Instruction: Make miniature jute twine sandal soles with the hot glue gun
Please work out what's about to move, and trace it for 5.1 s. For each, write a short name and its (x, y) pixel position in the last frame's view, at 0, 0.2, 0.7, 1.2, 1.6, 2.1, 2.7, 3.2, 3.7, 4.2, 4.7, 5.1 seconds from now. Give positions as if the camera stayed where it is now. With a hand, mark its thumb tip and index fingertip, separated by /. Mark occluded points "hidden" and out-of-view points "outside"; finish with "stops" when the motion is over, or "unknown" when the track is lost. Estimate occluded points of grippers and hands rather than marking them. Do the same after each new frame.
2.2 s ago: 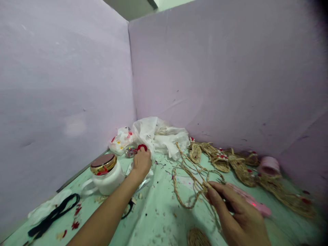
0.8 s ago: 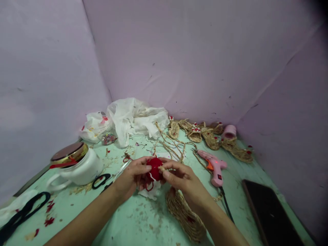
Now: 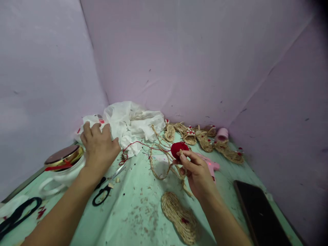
red yarn ball: (179, 151) (177, 150) (154, 202) stops
braided jute twine: (167, 165) (165, 166) (164, 170) (161, 162) (163, 165) (164, 164) (166, 163) (163, 165) (159, 170) stops
left hand: (117, 136)/(113, 126) (145, 150)/(145, 160) (105, 126)/(108, 127) (150, 173)/(151, 184) (142, 181)/(142, 189) (128, 164)/(128, 170) (151, 179)/(156, 182) (155, 165)/(156, 170) (156, 163)/(155, 168) (153, 161)/(157, 164) (154, 166)/(157, 172) (157, 165)/(157, 173)
right hand: (179, 155)/(179, 153) (179, 159)/(178, 157) (156, 220)/(154, 221) (156, 176)/(154, 177) (181, 160)/(180, 159) (181, 160)/(179, 162) (175, 157)/(173, 159) (164, 162)/(163, 162) (158, 171)/(154, 169) (160, 165)/(161, 165) (158, 166)/(159, 165) (163, 166)/(159, 166)

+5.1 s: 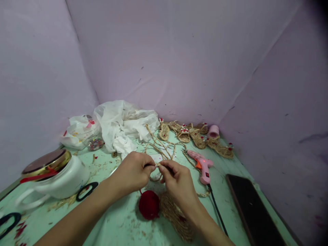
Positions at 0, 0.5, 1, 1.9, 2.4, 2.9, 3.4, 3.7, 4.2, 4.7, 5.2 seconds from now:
left hand: (153, 166)/(154, 174) (152, 165)/(153, 171) (155, 175)/(155, 180) (159, 163)/(159, 168) (161, 178)/(156, 181) (164, 166)/(162, 168) (162, 163)/(158, 163) (163, 166)/(160, 169) (162, 166)/(162, 170) (158, 172)/(159, 177) (152, 167)/(156, 173)
right hand: (159, 166)/(155, 166) (156, 176)/(153, 184) (163, 176)/(160, 183) (162, 162)/(162, 174) (158, 182)/(163, 194) (161, 162)/(162, 174) (162, 165)/(161, 161) (160, 166)/(161, 164) (164, 162)/(165, 163) (162, 170)/(159, 167) (167, 160)/(169, 159)

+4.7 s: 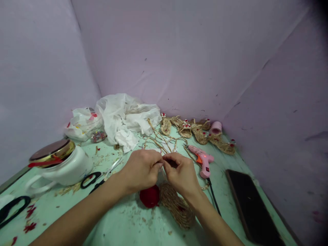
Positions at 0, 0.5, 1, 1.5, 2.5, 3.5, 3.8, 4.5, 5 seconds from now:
left hand: (159, 164)/(160, 169) (154, 159)/(157, 165) (159, 165)/(166, 164) (161, 160)/(162, 162) (152, 153)/(159, 156) (157, 159)/(157, 160) (155, 159)/(155, 159) (158, 158)/(161, 163) (162, 160)/(166, 163)
right hand: (163, 162)/(160, 160) (168, 153)/(170, 152) (166, 159)/(167, 158) (164, 158)/(164, 156) (166, 157)/(168, 159) (163, 160)/(163, 159) (161, 162)/(159, 163) (165, 158)/(162, 157) (166, 156)/(166, 154)

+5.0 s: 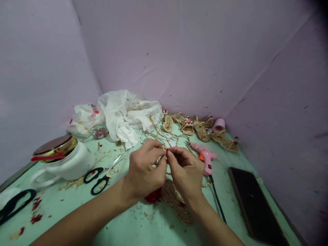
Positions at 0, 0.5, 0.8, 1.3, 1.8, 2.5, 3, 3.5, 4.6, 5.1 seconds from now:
braided jute twine: (167, 153) (169, 153) (169, 154) (167, 158) (166, 159) (165, 158) (165, 159) (161, 158) (160, 162) (160, 156)
left hand: (163, 157)/(168, 160) (171, 157)/(169, 154) (171, 158)/(167, 161) (165, 157)/(159, 160) (157, 153)/(156, 155) (162, 159)/(160, 165) (162, 157)/(159, 161) (160, 151)/(156, 154) (99, 179)/(109, 173) (98, 180)/(105, 175)
right hand: (168, 153)/(168, 151) (170, 150)/(171, 149) (169, 150)/(170, 147) (171, 149)/(171, 146) (169, 151)/(167, 147) (162, 155)/(164, 158) (167, 151)/(166, 153) (160, 156)/(162, 156) (169, 158)/(170, 157) (173, 150)/(175, 149)

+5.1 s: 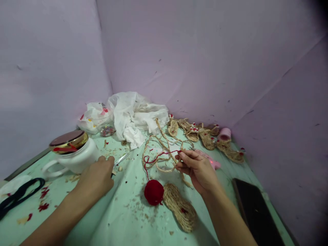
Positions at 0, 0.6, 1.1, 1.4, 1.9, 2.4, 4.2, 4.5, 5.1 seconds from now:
black-handled scissors: (114, 167) (123, 174) (120, 168) (142, 178) (165, 177) (167, 175) (123, 141) (119, 143) (119, 143)
left hand: (103, 175)/(110, 172) (113, 179)/(122, 175) (120, 171)/(121, 159) (137, 174)/(148, 177) (171, 193)/(176, 182) (173, 189)/(176, 174) (129, 143)/(121, 144) (147, 149)/(146, 153) (167, 164)/(166, 174)
right hand: (179, 154)/(181, 154) (183, 151)/(184, 151) (181, 152)/(182, 152) (181, 153)/(181, 153) (180, 152)/(180, 153) (175, 155)/(175, 157) (181, 151)/(181, 149) (178, 154)/(178, 152) (180, 153)/(181, 154)

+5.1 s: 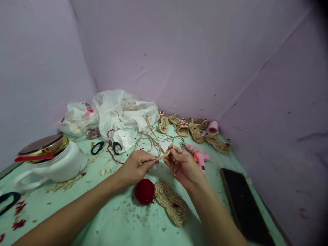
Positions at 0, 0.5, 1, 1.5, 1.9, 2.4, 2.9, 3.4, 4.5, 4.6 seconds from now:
braided jute twine: (161, 157) (162, 171) (166, 176) (167, 174) (162, 171) (166, 172) (155, 163) (157, 160) (157, 159) (159, 161)
black-handled scissors: (107, 145) (107, 145) (107, 145) (107, 145) (107, 145) (107, 145) (107, 145) (109, 144) (117, 143) (137, 145)
left hand: (156, 162)/(156, 172) (149, 168)/(159, 170) (158, 172)/(163, 175) (163, 173)/(165, 175) (150, 153)/(155, 144) (155, 165)/(159, 154) (152, 161)/(153, 154) (106, 147)/(106, 144) (92, 154)/(92, 158) (106, 153)/(110, 157)
right hand: (168, 150)/(170, 150) (167, 167)/(166, 175) (169, 186)/(166, 188) (172, 172)/(171, 173) (174, 170)/(173, 175) (167, 173)/(168, 172) (157, 168)/(158, 174) (169, 160)/(168, 157) (172, 158)/(171, 156) (172, 159)/(171, 156)

